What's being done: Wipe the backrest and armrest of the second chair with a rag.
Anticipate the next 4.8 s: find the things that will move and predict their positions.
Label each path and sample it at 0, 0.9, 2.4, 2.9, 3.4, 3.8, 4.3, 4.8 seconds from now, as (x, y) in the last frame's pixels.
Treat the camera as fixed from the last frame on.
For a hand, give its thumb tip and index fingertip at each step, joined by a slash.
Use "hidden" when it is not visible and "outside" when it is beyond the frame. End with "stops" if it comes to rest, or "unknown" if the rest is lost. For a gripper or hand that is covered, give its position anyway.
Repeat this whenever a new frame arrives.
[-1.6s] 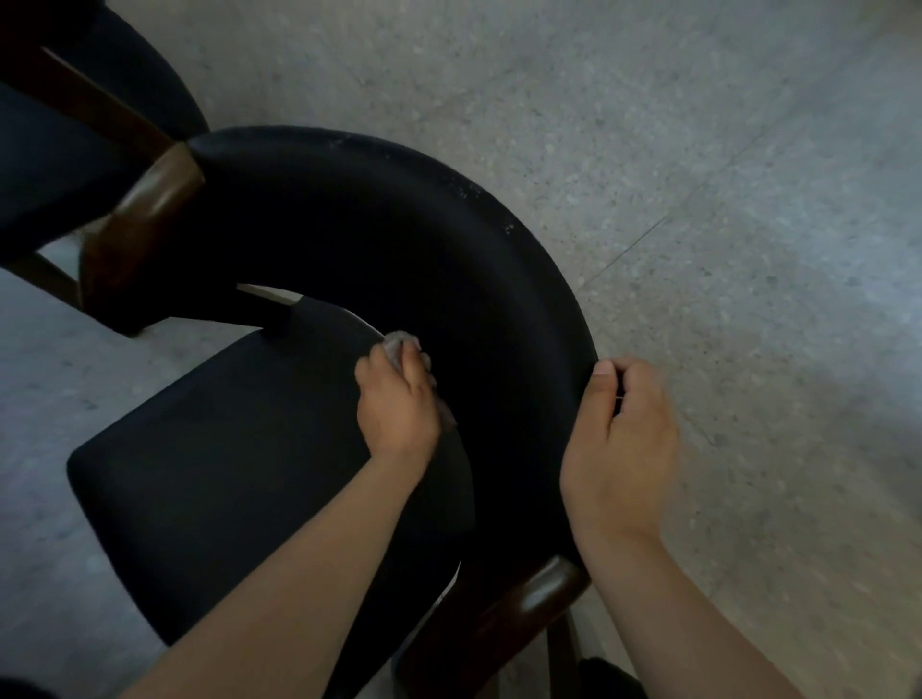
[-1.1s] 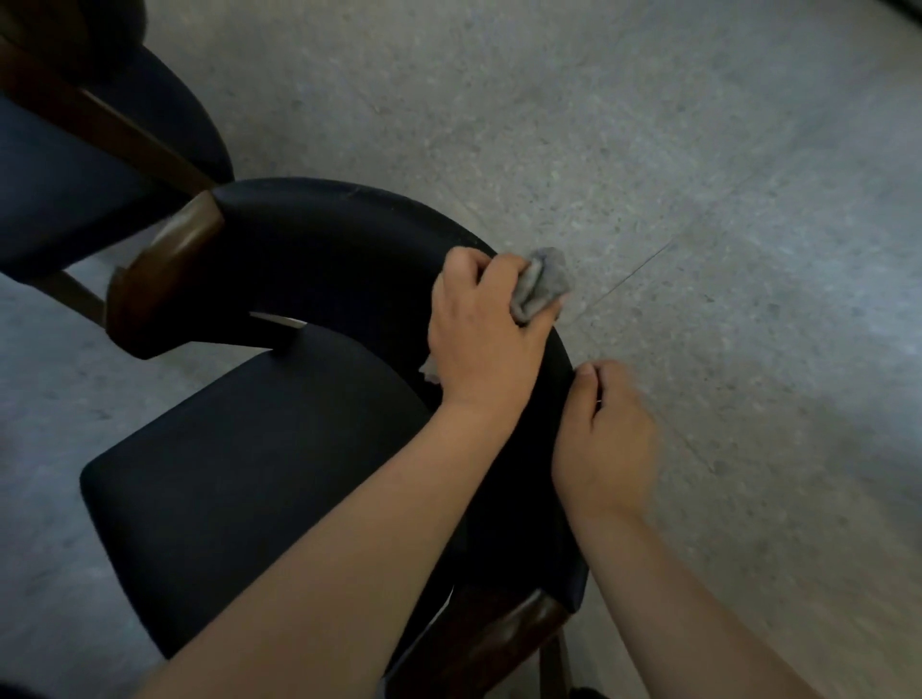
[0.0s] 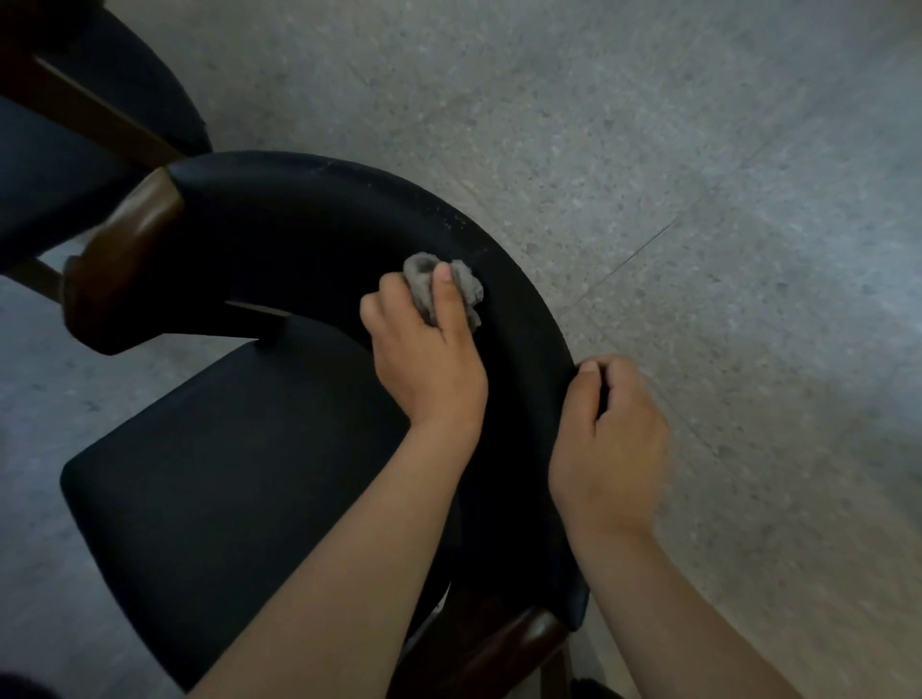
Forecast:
gray rag: (444, 288) (388, 388) (379, 337) (376, 328) (373, 387) (395, 247) (419, 197) (466, 200)
left hand: (437, 264)/(434, 292) (369, 375)/(380, 392) (384, 334)/(384, 352) (387, 334)/(387, 329) (376, 384)/(374, 383) (409, 253)/(398, 243) (423, 179)/(402, 174) (484, 201)/(459, 192)
right hand: (593, 368)/(572, 386) (594, 365)/(573, 378) (591, 369)/(569, 378) (592, 368)/(571, 378) (593, 363)/(572, 373) (565, 299)/(558, 307) (554, 303)/(550, 317) (556, 303)/(550, 318)

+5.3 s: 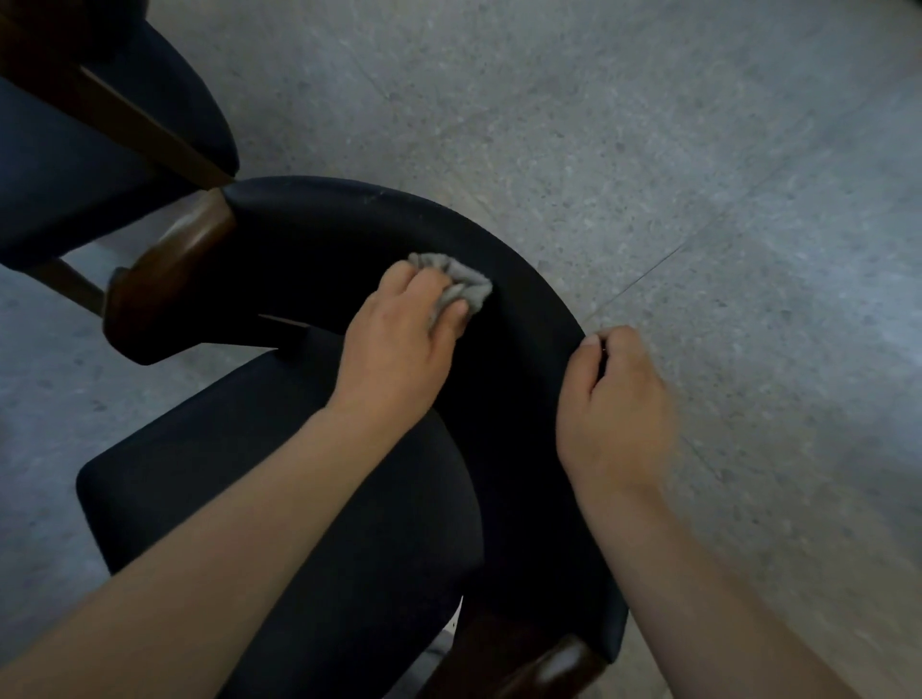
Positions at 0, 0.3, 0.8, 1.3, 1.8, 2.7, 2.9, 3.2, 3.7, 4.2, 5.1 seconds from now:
gray rag: (454, 284) (487, 261) (461, 265) (422, 349) (421, 355) (464, 192) (457, 206) (413, 241) (421, 301) (406, 373) (411, 374)
left hand: (461, 300)/(449, 292) (504, 263)/(484, 251) (476, 272)/(451, 254) (437, 357)/(430, 364) (432, 351)/(425, 339) (483, 209)/(456, 198) (458, 196)/(431, 188) (417, 249)/(396, 255) (428, 283)/(410, 275) (401, 358)/(401, 364) (400, 340)/(404, 312)
right hand: (596, 341)/(586, 358) (598, 341)/(589, 356) (596, 339)/(589, 360) (596, 338)/(589, 357) (600, 338)/(591, 356) (597, 340)/(589, 362) (596, 342)/(585, 361) (600, 340)/(586, 358) (594, 341)/(584, 366) (597, 339)/(589, 363) (456, 382)/(480, 309)

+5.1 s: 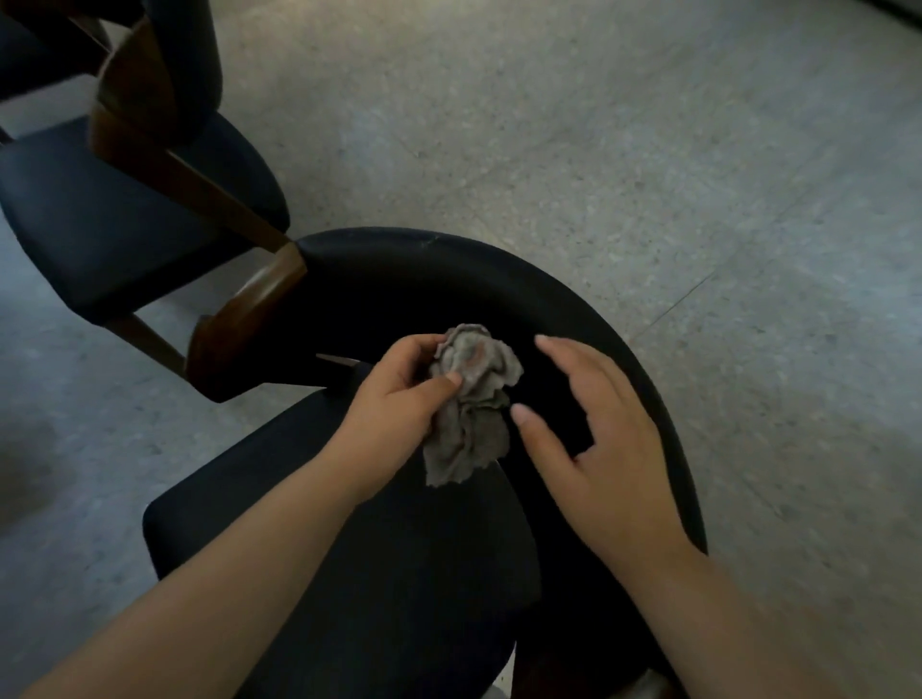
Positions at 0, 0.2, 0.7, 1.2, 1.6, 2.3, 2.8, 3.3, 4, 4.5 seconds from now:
gray rag: (470, 401) (475, 410) (476, 407) (471, 278) (434, 262) (431, 293) (427, 334) (391, 374) (384, 323) (367, 348)
left hand: (459, 369)/(461, 343) (463, 373)/(474, 355) (434, 358)/(445, 342) (265, 278)/(255, 274) (255, 269)/(259, 301) stops
right hand: (519, 404)/(536, 336) (482, 419)/(500, 331) (485, 390)/(482, 350) (475, 245)/(482, 204) (415, 248)/(432, 227) (422, 300)/(429, 272) (424, 335)/(428, 301) (395, 362)/(402, 326) (381, 323)/(378, 296) (371, 345)/(376, 314)

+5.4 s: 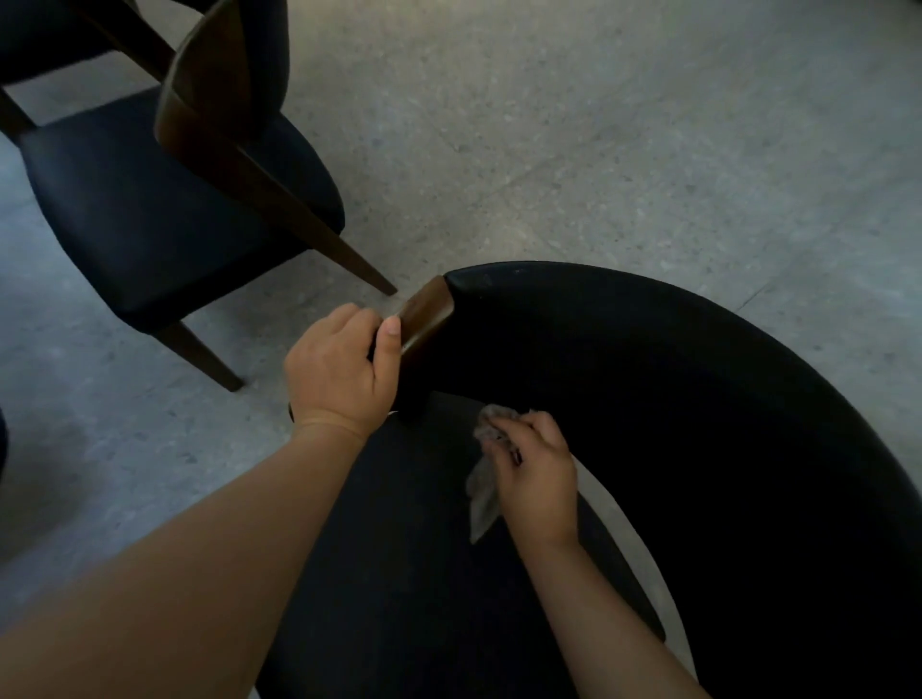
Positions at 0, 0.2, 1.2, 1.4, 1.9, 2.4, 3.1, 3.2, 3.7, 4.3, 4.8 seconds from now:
gray rag: (490, 461) (537, 385) (530, 282) (502, 339) (490, 300) (462, 379) (444, 380) (443, 404) (510, 371) (579, 411) (507, 422)
right hand: (492, 442)/(490, 414) (536, 385)/(553, 341) (528, 253)/(548, 231) (507, 328)/(509, 297) (494, 250)/(507, 222) (468, 374)/(461, 345) (462, 372)/(455, 345) (456, 393)/(448, 365) (525, 375)/(527, 347) (591, 423)/(594, 392) (519, 418)/(525, 392)

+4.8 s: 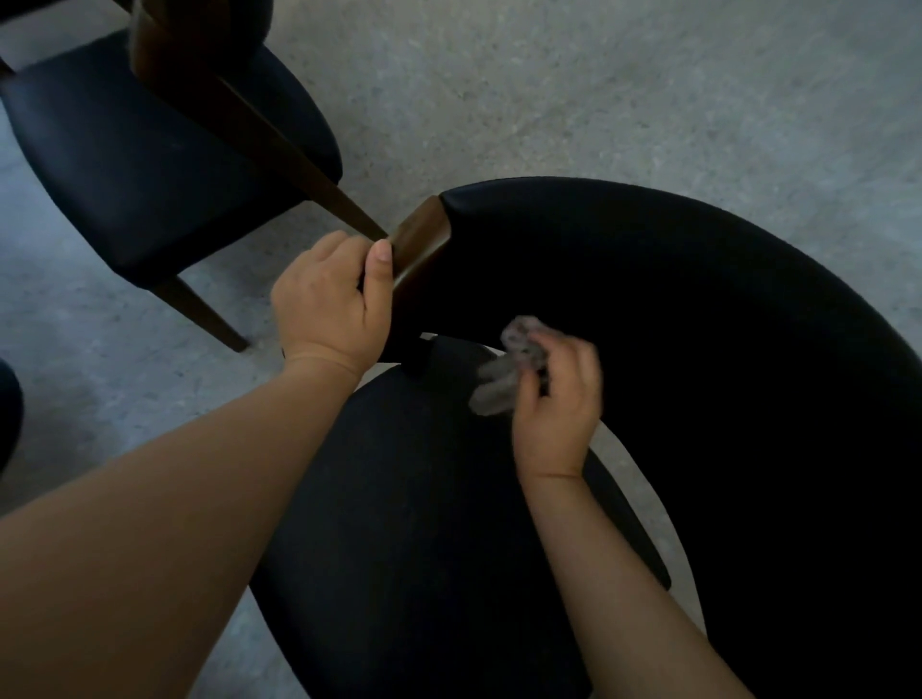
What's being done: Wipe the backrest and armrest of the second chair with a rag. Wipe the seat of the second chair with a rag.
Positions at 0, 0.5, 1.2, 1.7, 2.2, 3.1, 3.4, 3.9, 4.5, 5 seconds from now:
gray rag: (511, 363) (457, 340) (379, 336) (317, 454) (471, 501) (463, 393) (454, 372) (469, 399) (491, 397) (499, 451)
left hand: (373, 236)/(374, 272) (374, 239)/(376, 273) (267, 355)/(275, 339) (233, 495)/(242, 479) (328, 575)/(303, 529) (419, 568)/(313, 499) stops
right hand: (524, 359)/(530, 333) (469, 341)/(470, 313) (394, 317)/(396, 284) (316, 431)/(303, 404) (468, 475)/(464, 448) (463, 382)/(450, 356) (442, 356)/(429, 331) (466, 386)/(452, 365) (486, 389)/(486, 360) (501, 437)/(488, 412)

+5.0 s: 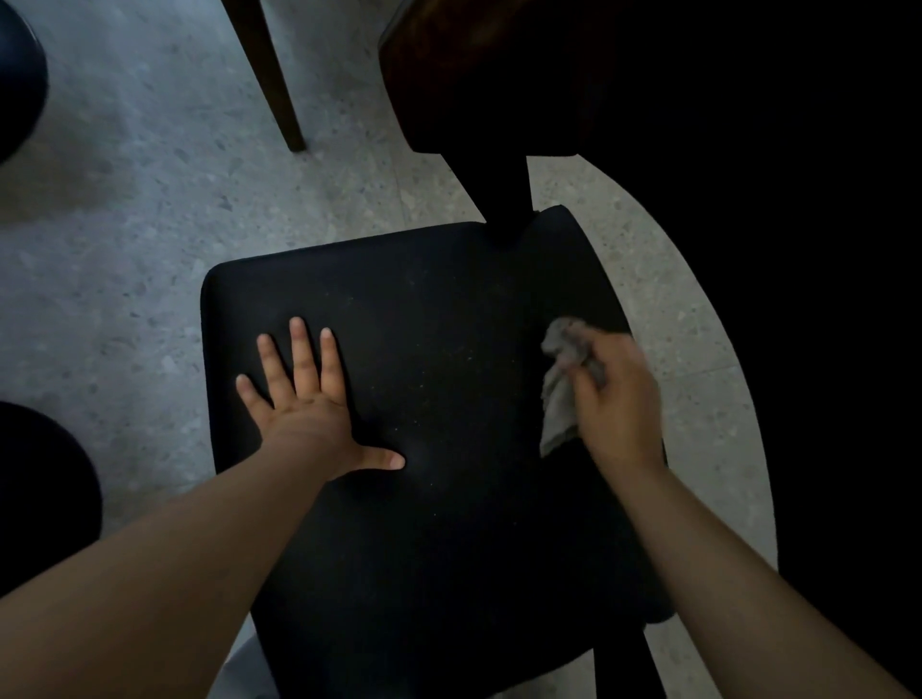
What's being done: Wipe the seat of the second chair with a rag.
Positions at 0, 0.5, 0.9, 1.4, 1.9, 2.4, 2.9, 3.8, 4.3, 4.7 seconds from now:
gray rag: (563, 378) (573, 299) (514, 390) (499, 377) (486, 342) (470, 334) (482, 296) (491, 255) (486, 255) (439, 332)
right hand: (575, 362)/(573, 326) (594, 282)/(590, 251) (517, 371)/(502, 345) (505, 366)/(490, 338) (492, 331)/(483, 308) (476, 327)/(463, 300) (484, 293)/(482, 256) (508, 229)/(497, 204) (499, 236)/(487, 208) (450, 313)/(426, 284)

